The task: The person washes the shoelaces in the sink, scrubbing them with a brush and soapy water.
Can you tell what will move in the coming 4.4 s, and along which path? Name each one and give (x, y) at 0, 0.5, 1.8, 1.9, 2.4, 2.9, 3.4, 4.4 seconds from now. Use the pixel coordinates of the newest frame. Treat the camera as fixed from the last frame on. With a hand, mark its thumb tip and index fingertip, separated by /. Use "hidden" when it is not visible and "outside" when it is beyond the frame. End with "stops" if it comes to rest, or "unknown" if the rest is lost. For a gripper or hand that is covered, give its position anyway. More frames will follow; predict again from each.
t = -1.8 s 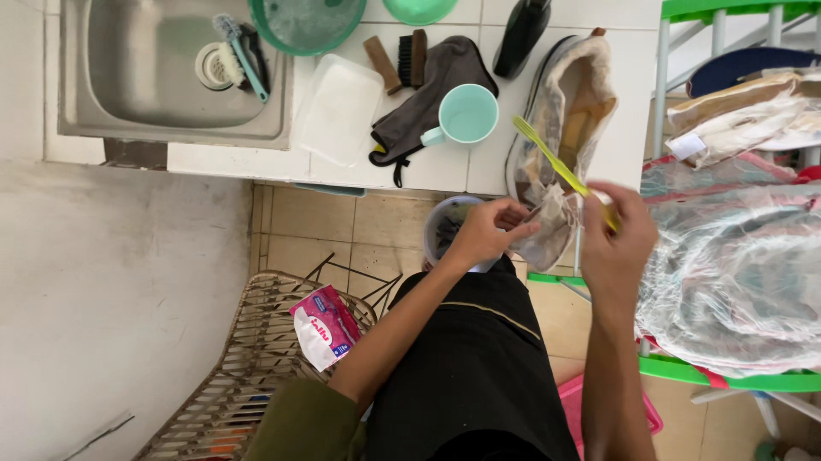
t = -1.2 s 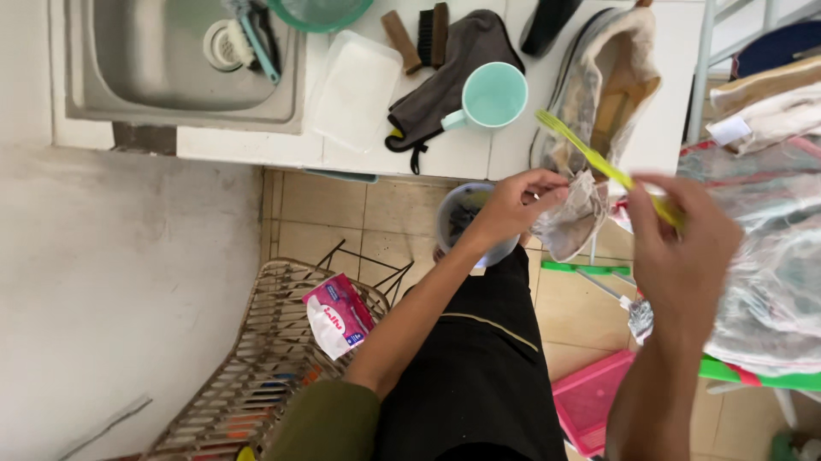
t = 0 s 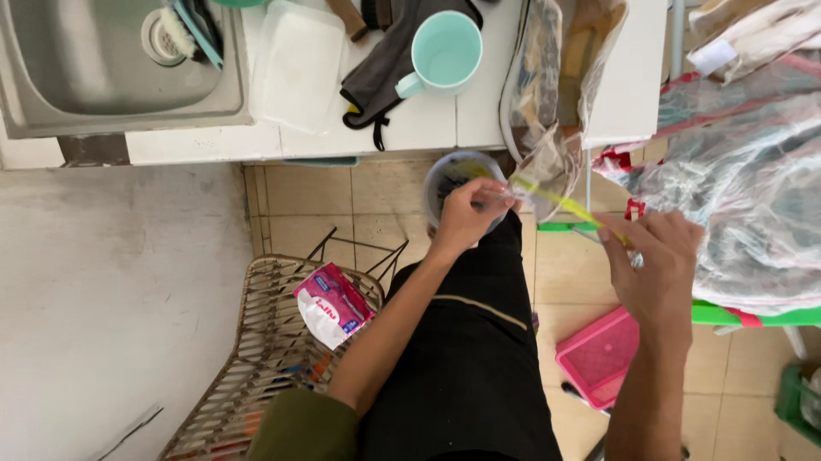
yellow toothbrush: (568, 205) (486, 77) (487, 59) (481, 61) (640, 223) (606, 245) (576, 267) (610, 212)
beige and white sneaker: (554, 83) (564, 47) (575, 14) (567, 0) (558, 68) stops
left hand: (512, 199)/(507, 192) (510, 201)/(502, 188) (540, 215)/(534, 191) (541, 214)/(539, 196) (548, 214)/(543, 210) (551, 212)/(544, 195) (544, 210)/(538, 193) (554, 201)/(541, 200)
right hand: (603, 227)/(597, 218) (508, 98)/(503, 87) (499, 67)/(500, 61) (488, 65)/(490, 57) (661, 250)/(670, 245) (616, 283)/(627, 270) (586, 302)/(590, 291) (630, 241)/(630, 234)

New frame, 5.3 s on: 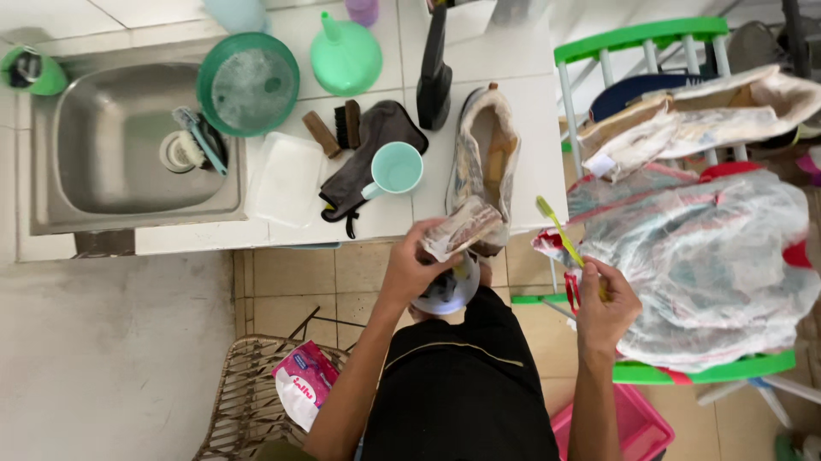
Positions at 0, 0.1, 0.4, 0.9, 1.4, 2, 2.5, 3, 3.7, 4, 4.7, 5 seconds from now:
yellow toothbrush: (570, 246) (573, 239) (566, 229) (534, 241) (569, 212) (511, 193) stops
beige and white sneaker: (482, 166) (484, 164) (484, 174) (480, 178) (479, 177) (483, 174) (485, 176) (622, 64) (684, 43) (700, 29) (659, 151) (659, 151)
left hand: (467, 259)/(445, 217) (464, 249)/(455, 224) (506, 168)/(481, 158) (498, 184)/(491, 168) (488, 186)/(476, 164) (459, 217)/(444, 220) (480, 253)/(460, 241) (544, 152)/(526, 123) (609, 37)/(587, 42) (623, 24)/(601, 17) (641, 86)/(635, 61) (436, 175)/(443, 166)
right hand: (589, 261)/(588, 256) (593, 255)/(592, 251) (595, 244)/(597, 230) (563, 249)/(562, 238) (593, 225)/(594, 222) (531, 182)/(533, 170) (510, 53)/(480, 92) outside (778, 32)/(758, 35) (785, 16)/(765, 29) (705, 68)/(705, 69) (438, 182)/(433, 179)

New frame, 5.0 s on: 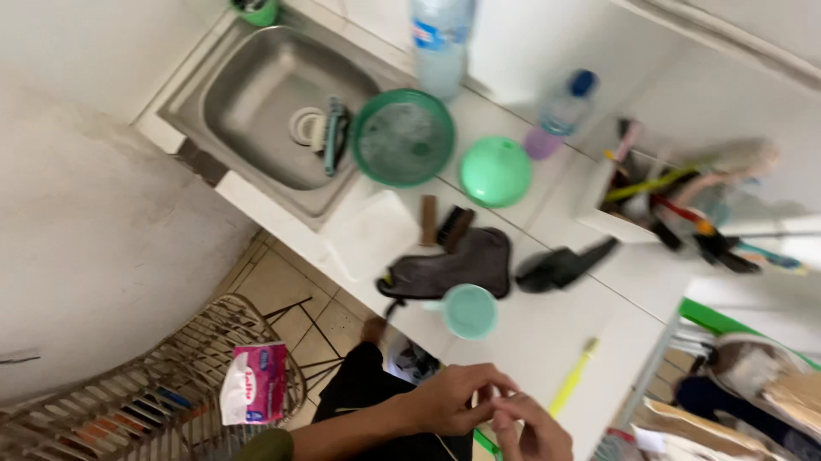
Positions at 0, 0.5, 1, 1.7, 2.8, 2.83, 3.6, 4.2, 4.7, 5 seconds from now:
white shoelaces: hidden hidden hidden (263, 106) (248, 93) (246, 92) (253, 87) (239, 64) (238, 129) (224, 169)
black shoelaces: (253, 4) (253, 4) (253, 4) (256, 101) (250, 89) (250, 88) (259, 93) (249, 58) (241, 124) (255, 175)
left hand: (503, 404)/(515, 390) (269, 292)/(280, 288) (214, 241)/(225, 243) (232, 118)/(229, 95) (230, 95)/(216, 71) (230, 95)/(216, 70) (238, 103)/(225, 73) (239, 100)/(208, 60) (229, 121)/(244, 113) (226, 133)/(226, 166)
right hand: (500, 413)/(497, 405) (277, 318)/(274, 317) (254, 275)/(249, 274) (257, 108)/(259, 97) (244, 70)/(253, 78) (245, 69)/(251, 79) (253, 100)/(261, 98) (228, 35)/(241, 44) (234, 119)/(241, 108) (256, 143)/(247, 172)

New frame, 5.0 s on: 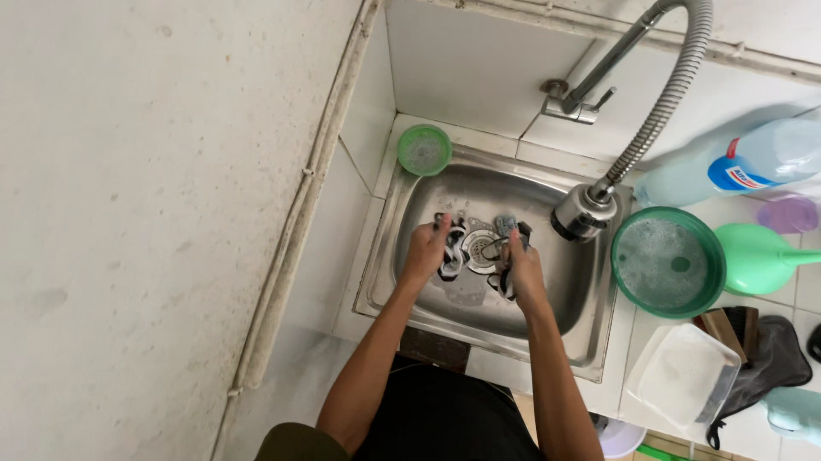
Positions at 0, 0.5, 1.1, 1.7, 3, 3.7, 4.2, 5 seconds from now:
white shoelaces: (453, 256) (480, 268) (497, 271) (518, 253) (459, 278) (518, 272) (513, 288) (502, 279)
black shoelaces: (503, 262) (487, 267) (469, 276) (456, 260) (478, 306) stops
left hand: (447, 212)/(441, 250) (448, 259)/(451, 256) (456, 243)/(456, 255) (437, 282)/(438, 288) (473, 298)/(467, 259) (496, 256)/(539, 232) (517, 278)/(513, 289) (505, 282)/(502, 272)
right hand: (513, 228)/(503, 261) (492, 260)/(491, 263) (518, 262)/(521, 274) (556, 251)/(538, 273) (466, 271)/(470, 277) (521, 275)/(511, 264) (532, 296)/(524, 279) (517, 278)/(512, 280)

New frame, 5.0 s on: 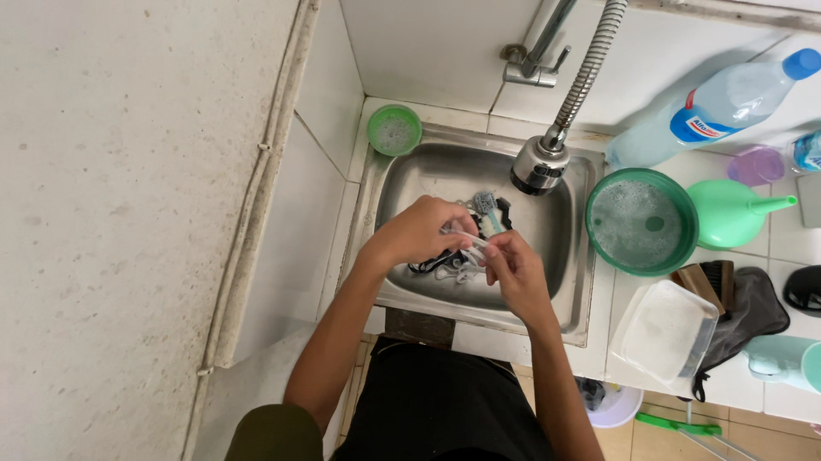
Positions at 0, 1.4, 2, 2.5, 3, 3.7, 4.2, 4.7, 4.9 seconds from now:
white shoelaces: (473, 247) (474, 244) (472, 219) (484, 183) (511, 109) (460, 229) (594, 25) hidden (769, 23)
left hand: (474, 248)/(472, 239) (473, 243)/(481, 232) (415, 226)/(422, 224) (436, 248)/(439, 247) (430, 250)/(421, 255) (470, 193)/(503, 205) (461, 200)/(470, 222) (435, 210)/(437, 206) (399, 149)/(416, 138)
right hand: (490, 246)/(486, 248) (476, 236)/(478, 245) (473, 189)/(499, 230) (449, 71)/(572, 146) outside (426, 166)/(470, 193) unknown

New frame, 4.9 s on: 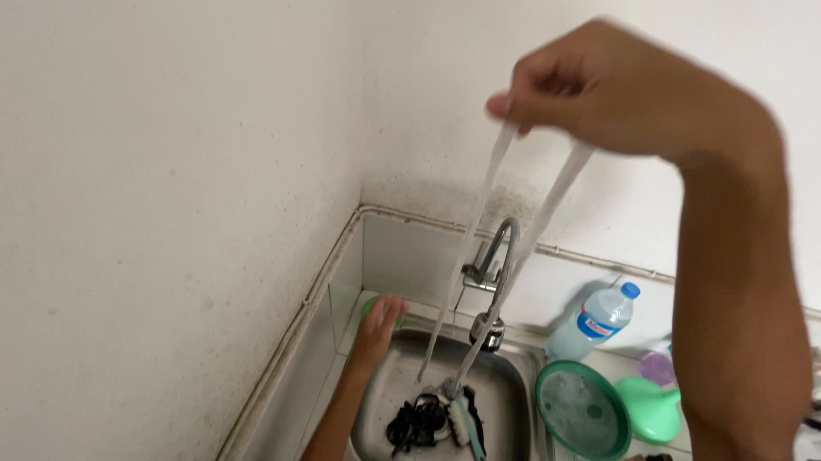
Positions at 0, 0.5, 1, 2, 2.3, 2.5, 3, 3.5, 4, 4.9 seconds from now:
white shoelaces: (520, 243) (486, 308) (508, 369) (433, 353) (415, 387) (392, 395) (422, 389) (423, 398) stops
black shoelaces: (417, 424) (417, 424) (417, 424) (417, 424) (417, 424) (418, 428) outside stops
teal-handled scrub brush: (467, 420) (467, 420) (467, 420) (467, 420) (467, 420) (467, 420) (470, 406) (566, 422) (587, 448) (467, 405)
left hand: (400, 314)/(409, 312) (463, 324)/(467, 350) (424, 333)/(436, 336) (439, 359)/(436, 327) (407, 398)/(412, 404) (399, 390)/(398, 399) (418, 409)/(405, 416) (416, 424)/(410, 430) (411, 420)/(406, 427) (392, 440)/(388, 447)
right hand: (487, 110)/(531, 150) (507, 242)/(571, 255) (598, 402)/(607, 421) (417, 358)/(404, 376) (402, 351)/(411, 373) (392, 412)/(403, 419) (447, 402)/(464, 383) (552, 392)/(566, 390) (561, 407)/(572, 404) (436, 397)/(442, 393)

